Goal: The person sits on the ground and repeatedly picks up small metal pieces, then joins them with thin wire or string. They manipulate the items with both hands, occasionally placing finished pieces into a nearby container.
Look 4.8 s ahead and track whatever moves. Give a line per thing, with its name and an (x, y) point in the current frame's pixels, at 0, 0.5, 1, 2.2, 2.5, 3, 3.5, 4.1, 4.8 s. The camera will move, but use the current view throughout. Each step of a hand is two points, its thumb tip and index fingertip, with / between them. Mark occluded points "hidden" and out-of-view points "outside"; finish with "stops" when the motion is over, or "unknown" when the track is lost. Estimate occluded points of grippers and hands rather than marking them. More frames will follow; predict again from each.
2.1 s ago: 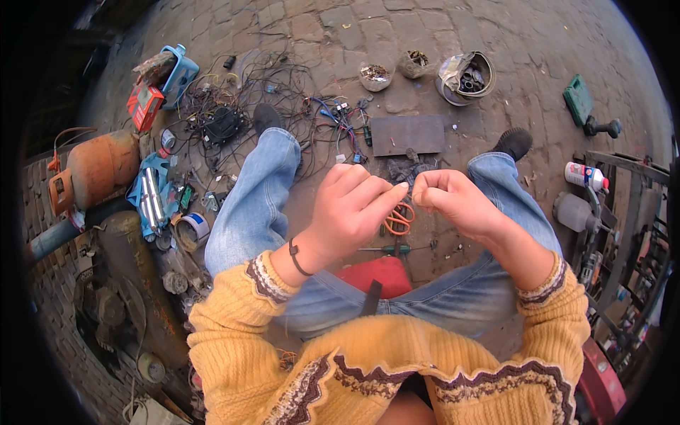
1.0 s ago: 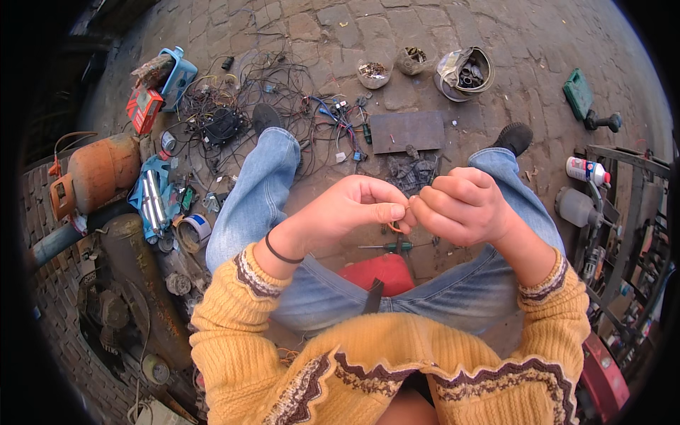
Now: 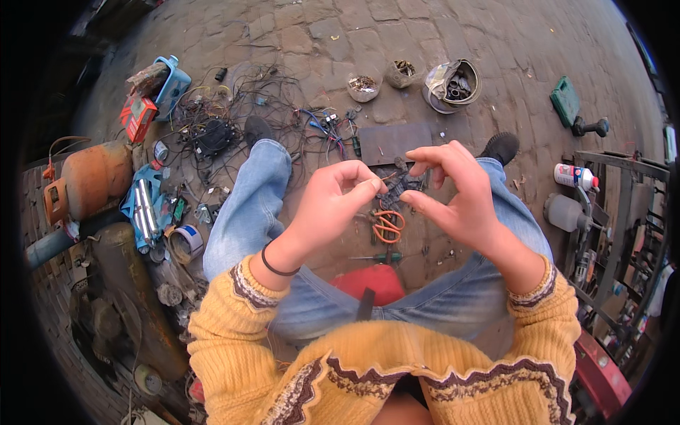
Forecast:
thin copper wire strand: (381, 188) (389, 194) hidden (392, 186) (399, 180) (395, 188) (402, 190) (405, 168) (408, 141)
left hand: (379, 187)/(378, 194) (387, 196)/(387, 210) (390, 203)/(392, 215) (388, 191)/(390, 197) (389, 182)/(400, 189) (390, 192)/(402, 205) (375, 194)/(391, 175) (388, 225)/(400, 242) (383, 173)/(383, 133)
right hand: (411, 197)/(411, 167) (418, 208)/(403, 193) (418, 206)/(411, 200) (408, 195)/(407, 181) (420, 187)/(418, 174) (418, 192)/(412, 184) (415, 197)/(419, 199) (417, 223)/(412, 219) (432, 153)/(436, 158)

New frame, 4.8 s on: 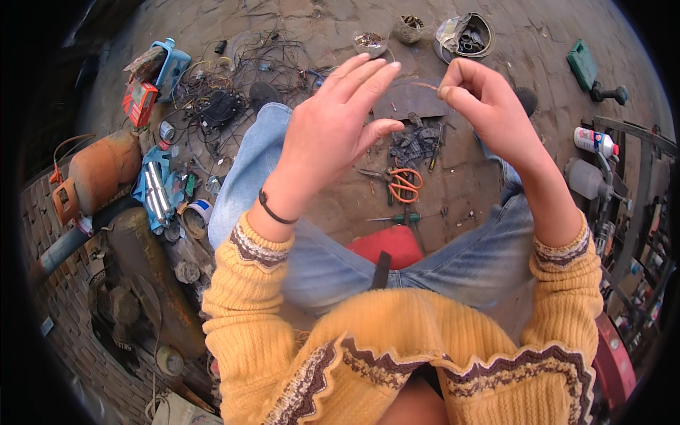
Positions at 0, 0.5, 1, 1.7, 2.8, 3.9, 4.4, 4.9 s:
thin copper wire strand: (419, 84) (407, 126) (409, 103) (421, 75) (276, 101) (108, 157) (153, 182) (370, 115)
small coiled copper wire bundle: hidden hidden hidden hidden hidden (408, 155) (407, 113) (392, 98)
left hand: (393, 119)/(390, 76) (400, 119)/(415, 151) (380, 109)/(387, 101) (354, 104)/(358, 63) (270, 111)/(280, 98) (115, 155)/(126, 126) (127, 174)/(136, 134) (369, 124)/(382, 119)
right hand: (446, 96)/(451, 102) (440, 128)/(437, 116) (437, 108)/(439, 113) (437, 92)/(443, 92) (379, 191)/(385, 190) (403, 159)/(406, 159) (405, 120)/(403, 116) (390, 118)/(386, 107)

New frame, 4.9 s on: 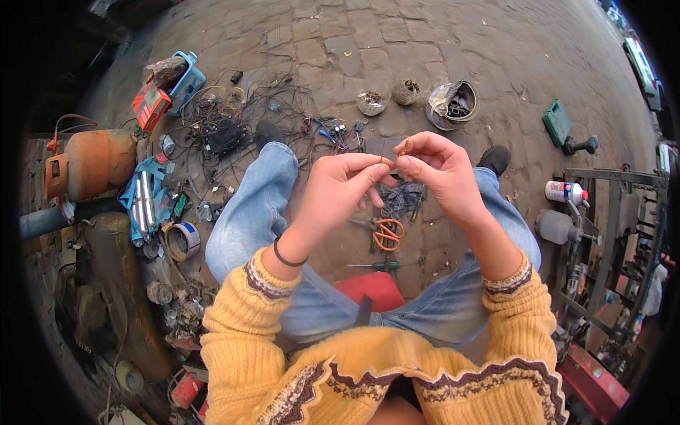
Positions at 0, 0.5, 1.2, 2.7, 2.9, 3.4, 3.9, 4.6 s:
thin copper wire strand: (382, 159) (400, 165) (414, 184) (412, 163) (410, 168) (397, 173) (389, 163) (397, 149)
small coiled copper wire bundle: (404, 148) (406, 151) (414, 165) (423, 145) (425, 145) (415, 160) (404, 171) (402, 149)
left hand: (382, 166)/(391, 165) (402, 172)/(409, 178) (412, 185)/(416, 199) (401, 169)/(412, 181) (400, 174)/(407, 187) (393, 175)/(392, 186) (384, 155)/(384, 164) (394, 152)/(396, 155)
right hand: (401, 162)/(397, 154) (408, 161)/(404, 155) (425, 155)/(399, 162) (428, 136)/(414, 138) (427, 139)/(412, 140) (414, 162)/(401, 169) (401, 171)/(394, 175) (399, 151)/(393, 149)

